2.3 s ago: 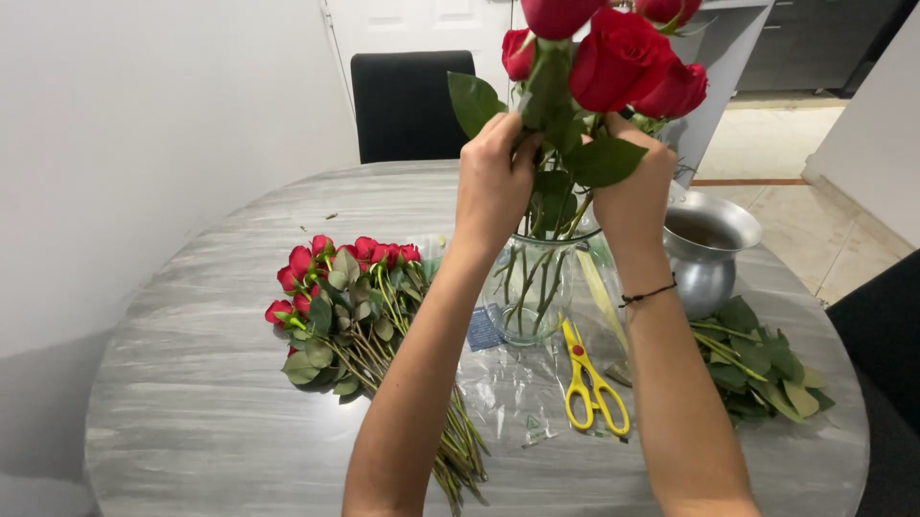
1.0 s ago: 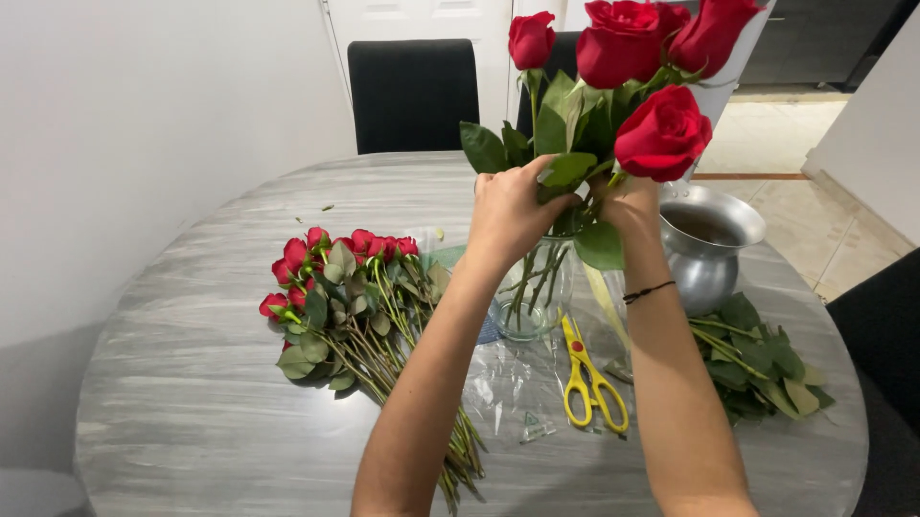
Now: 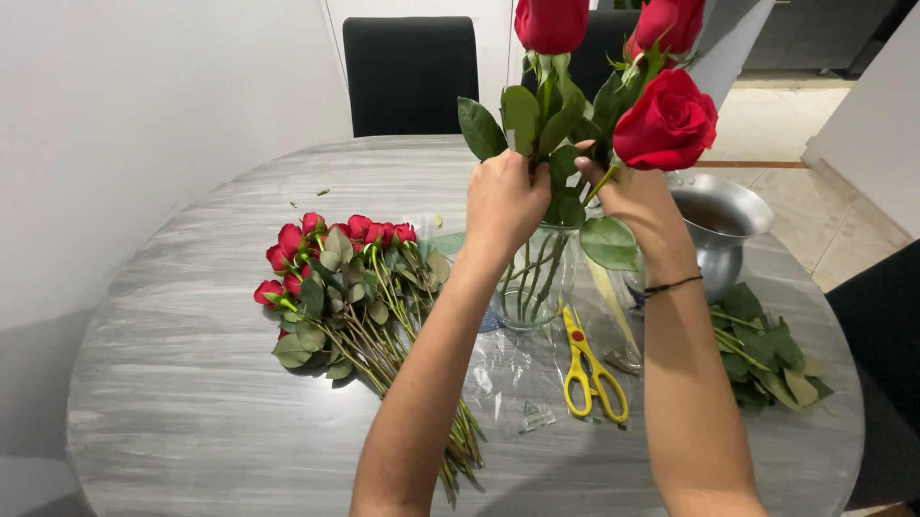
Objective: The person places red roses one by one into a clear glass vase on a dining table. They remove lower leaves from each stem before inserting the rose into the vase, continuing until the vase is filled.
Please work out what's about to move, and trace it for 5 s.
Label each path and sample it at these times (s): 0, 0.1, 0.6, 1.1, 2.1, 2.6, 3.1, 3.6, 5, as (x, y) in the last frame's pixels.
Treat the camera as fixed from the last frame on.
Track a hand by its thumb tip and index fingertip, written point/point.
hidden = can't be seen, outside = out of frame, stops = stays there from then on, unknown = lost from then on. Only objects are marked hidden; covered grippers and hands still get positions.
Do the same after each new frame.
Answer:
bunch of leafy red roses: (582, 115) (589, 117) (593, 127) (588, 129) (578, 133) (593, 158) stops
large leafy red rose: hidden hidden hidden hidden hidden hidden (434, 321) (444, 310) (433, 279)
left hand: (543, 169)/(532, 180) (544, 168)/(531, 183) (557, 179)/(530, 181) (547, 179)/(528, 173) (552, 180)/(538, 171) (521, 226)/(504, 187) (398, 298)/(387, 283) (394, 307)/(388, 294) (413, 334)/(410, 336)
right hand: (585, 166)/(595, 169) (570, 165)/(575, 152) (588, 198)/(645, 194) (577, 194)/(581, 181) (594, 160)/(608, 115) (550, 243)/(572, 234) (454, 296)/(453, 288) (441, 319)/(446, 308) (432, 299)/(442, 284)

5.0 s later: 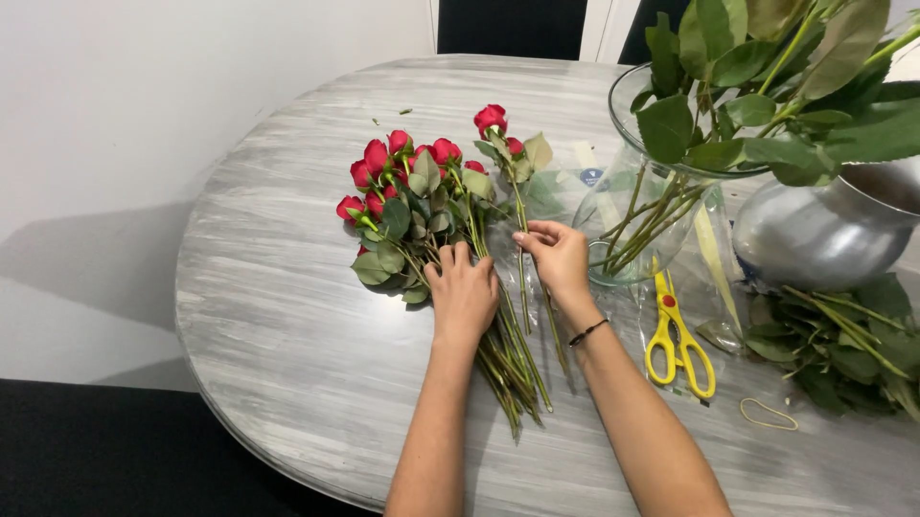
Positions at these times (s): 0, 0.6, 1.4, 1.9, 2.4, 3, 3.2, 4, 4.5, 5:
large leafy red rose: (520, 215) (508, 164) (588, 103) outside outside outside outside (824, 59) (793, 20) (779, 56)
small red rose: (529, 237) (518, 210) (536, 165) outside outside outside outside (645, 51) (640, 39) (648, 63)
left hand: (493, 269)/(489, 271) (519, 253)/(516, 234) (530, 223)/(529, 203) (576, 124)/(576, 97) outside outside outside (652, 123)/(646, 112) (633, 120)/(622, 12) (662, 71)/(654, 50)
right hand: (515, 236)/(527, 222) (507, 227)/(520, 206) (596, 197)/(599, 175) (741, 72)/(746, 37) outside outside outside (723, 102)/(811, 42) (710, 125)/(779, 84) (703, 112)/(769, 75)

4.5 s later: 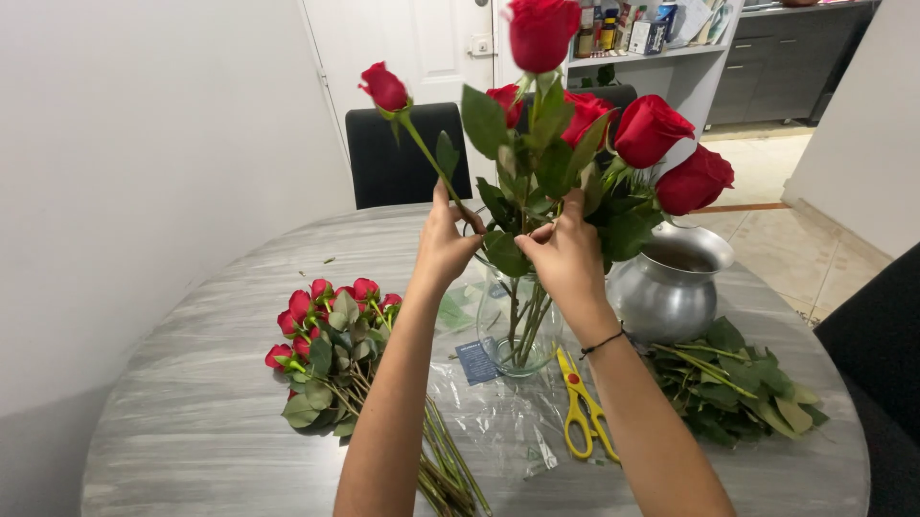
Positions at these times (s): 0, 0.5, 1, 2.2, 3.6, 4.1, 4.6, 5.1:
large leafy red rose: (538, 172) (544, 191) (555, 206) (543, 215) (579, 247) (589, 234) stops
small red rose: (453, 194) (470, 205) (485, 248) (497, 250) (527, 275) (541, 274) stops
left hand: (476, 241)/(450, 176) (489, 206)/(483, 194) (501, 231)/(493, 244) (499, 238)/(497, 238) (513, 257)/(514, 259) (426, 274)/(427, 259) (348, 345)/(346, 334) (348, 368)/(345, 361)
right hand: (522, 237)/(556, 205) (517, 229)/(553, 200) (511, 240)/(537, 248) (508, 222)/(537, 205) (555, 269)/(607, 247) (490, 332)/(509, 334) (434, 339)/(440, 341) (409, 386)/(414, 384)

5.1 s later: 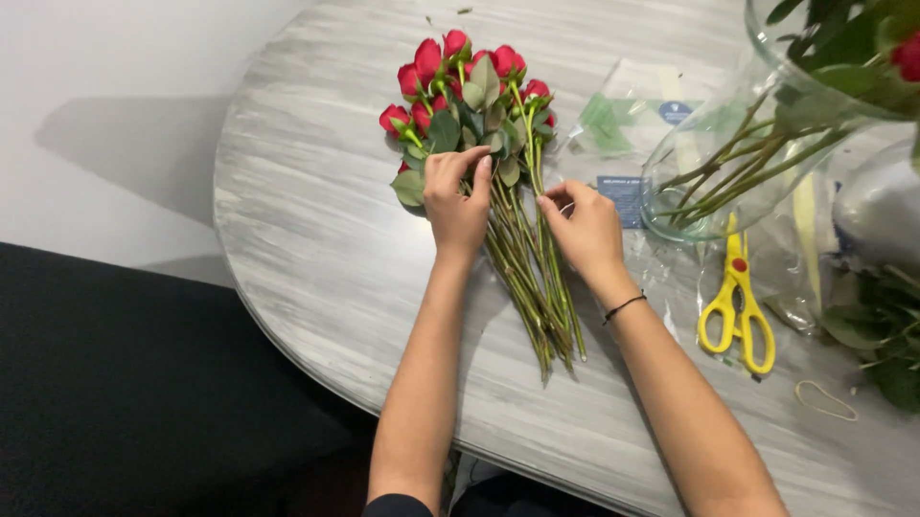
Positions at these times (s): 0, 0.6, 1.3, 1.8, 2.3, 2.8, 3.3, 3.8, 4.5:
red rose with few leaves: (482, 172) (476, 163) (483, 159) (485, 161) (488, 162) (557, 184) (592, 188) (575, 172) outside
long red rose with leaf sprig: (540, 194) (556, 180) (543, 184) (544, 195) (590, 127) (616, 119) (646, 106) (688, 84) (761, 73)
left hand: (488, 156)/(487, 147) (502, 168)/(502, 158) (496, 163)/(514, 164) (498, 163)/(516, 166) (503, 163)/(521, 163) (589, 206)/(587, 196) (607, 222)/(608, 209) (586, 179)/(595, 169) outside
right hand: (542, 199)/(548, 199) (553, 187)/(558, 185) (554, 171)/(550, 168) (546, 208)/(553, 204) (584, 167)/(591, 165) (601, 161)/(613, 158) (630, 142)/(632, 116) (653, 154)/(662, 128) (700, 168)/(710, 142)

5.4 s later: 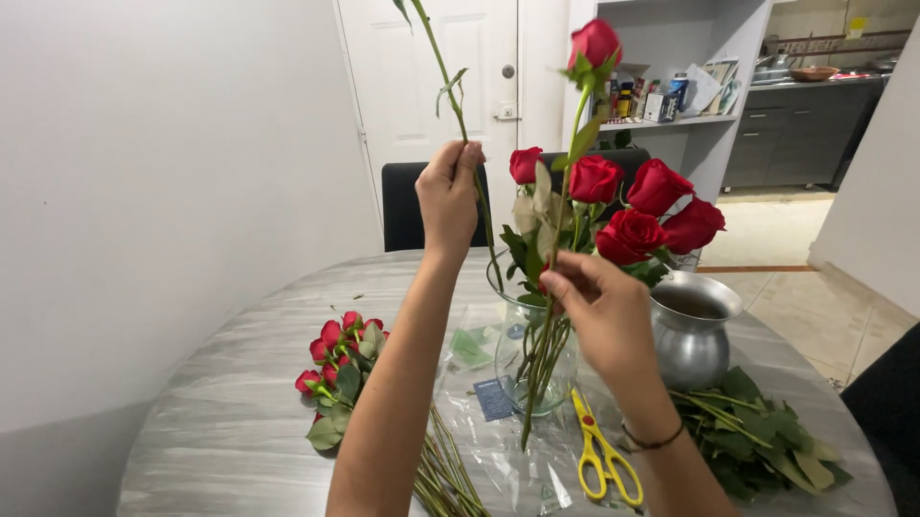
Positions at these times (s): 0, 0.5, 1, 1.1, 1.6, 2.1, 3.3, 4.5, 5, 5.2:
red rose with few leaves: (461, 129) (497, 152) (504, 244) (508, 258) (511, 224) (526, 271) (533, 311) stops
long red rose with leaf sprig: (559, 223) (582, 180) (580, 190) (579, 191) (581, 194) (579, 194) (538, 189) (471, 138) (496, 225) (499, 252)
left hand: (472, 143)/(483, 161) (504, 160)/(511, 171) (521, 266)/(513, 275) (524, 264)/(516, 273) (516, 211)/(515, 220) (516, 263)/(521, 263) (550, 167)/(540, 152) (482, 143)/(480, 137) (504, 233)/(498, 228) (503, 244)/(496, 246)
right hand: (549, 279)/(550, 261) (569, 204)/(578, 188) (574, 213)/(581, 198) (573, 213)/(580, 199) (575, 215)/(581, 199) (571, 222)/(577, 205) (530, 225)/(541, 209) (570, 328)/(563, 320) (573, 326)/(568, 318) (566, 326)/(560, 318)

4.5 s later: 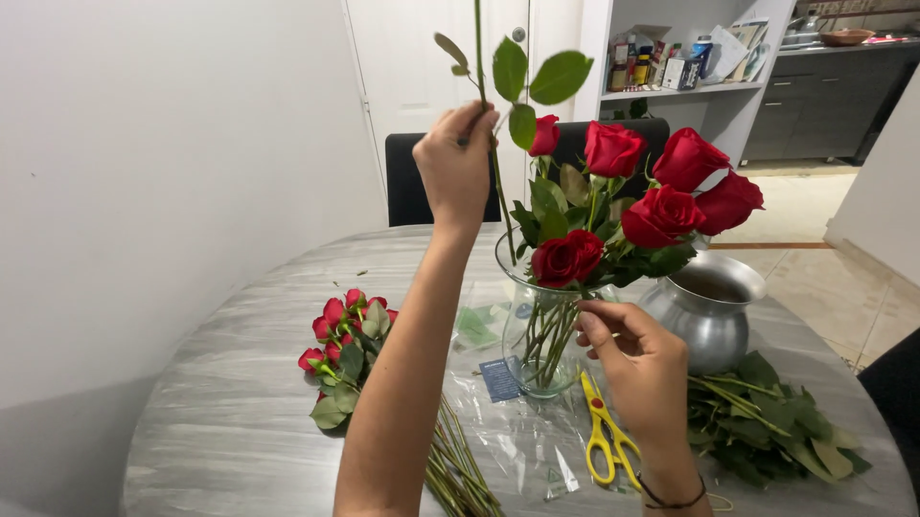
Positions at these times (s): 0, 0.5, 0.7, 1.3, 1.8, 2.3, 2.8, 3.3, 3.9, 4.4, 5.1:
long red rose with leaf sprig: (483, 108) (507, 204) (509, 232) (517, 228) (523, 211) (517, 246) (519, 245) (514, 258) (514, 258) hidden hidden
red rose with bare stem: hidden hidden hidden hidden hidden hidden hidden (443, 412) (443, 412) (443, 412) (458, 368)
left hand: (495, 113)/(492, 106) (515, 212)/(509, 207) (513, 224)/(506, 226) (525, 232)/(515, 234) (529, 218)/(517, 219) (526, 260)/(512, 253) (537, 232)/(505, 263) (432, 285)/(428, 273) (363, 355)/(357, 345) (367, 373)/(362, 364) (403, 372)/(399, 367)
right hand: (586, 318)/(579, 309) (589, 315)/(584, 306) (582, 316)/(575, 306) (575, 317)/(570, 310) (573, 320)/(567, 315) (576, 321)/(569, 315) (574, 324)/(567, 318) (544, 329)/(538, 325) (456, 351)/(453, 354) (445, 395)/(447, 391) (460, 363)/(460, 358)

